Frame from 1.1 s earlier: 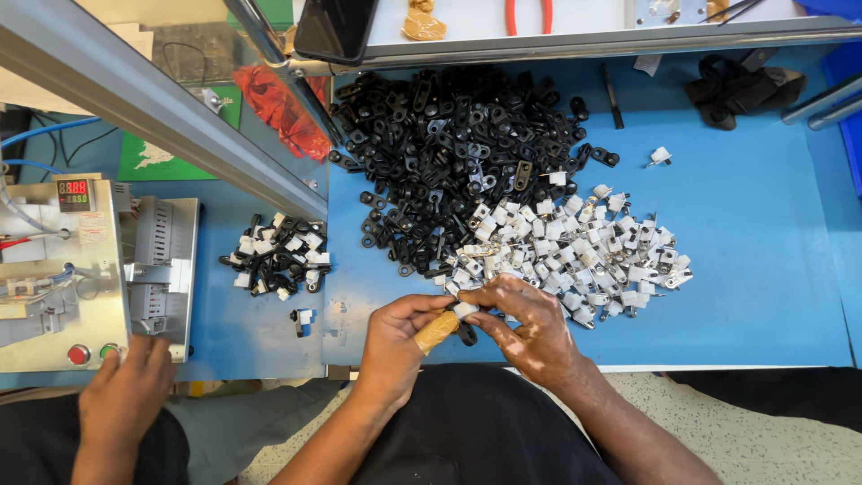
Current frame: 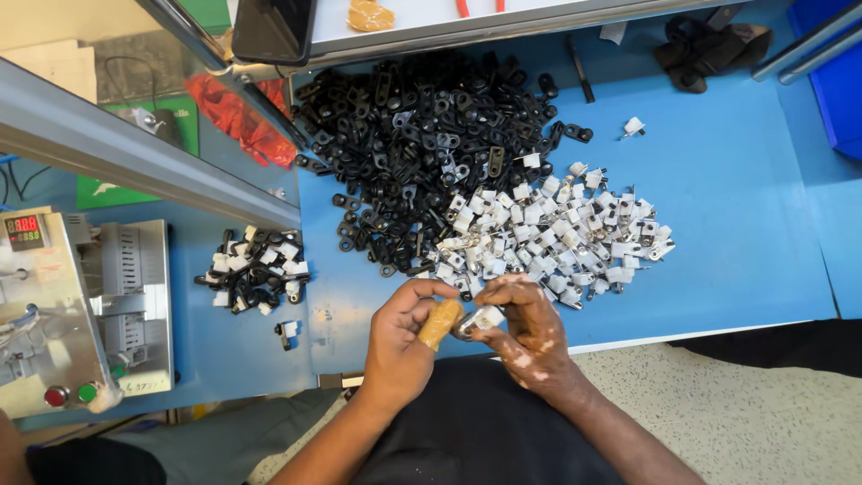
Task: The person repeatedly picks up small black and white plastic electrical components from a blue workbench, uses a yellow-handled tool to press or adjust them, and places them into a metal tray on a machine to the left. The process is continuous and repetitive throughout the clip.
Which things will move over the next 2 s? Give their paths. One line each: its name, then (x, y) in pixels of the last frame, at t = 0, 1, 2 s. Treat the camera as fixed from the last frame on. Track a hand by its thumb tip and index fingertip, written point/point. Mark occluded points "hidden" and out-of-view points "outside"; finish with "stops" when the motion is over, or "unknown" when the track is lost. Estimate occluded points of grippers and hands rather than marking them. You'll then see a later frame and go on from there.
small white and black plastic component: (481, 321) (481, 368) (478, 377)
left hand: (450, 317)/(452, 296) (468, 341)/(461, 316) (458, 366)/(463, 348)
right hand: (476, 337)/(490, 303) (478, 388)/(509, 344) (459, 393)/(493, 366)

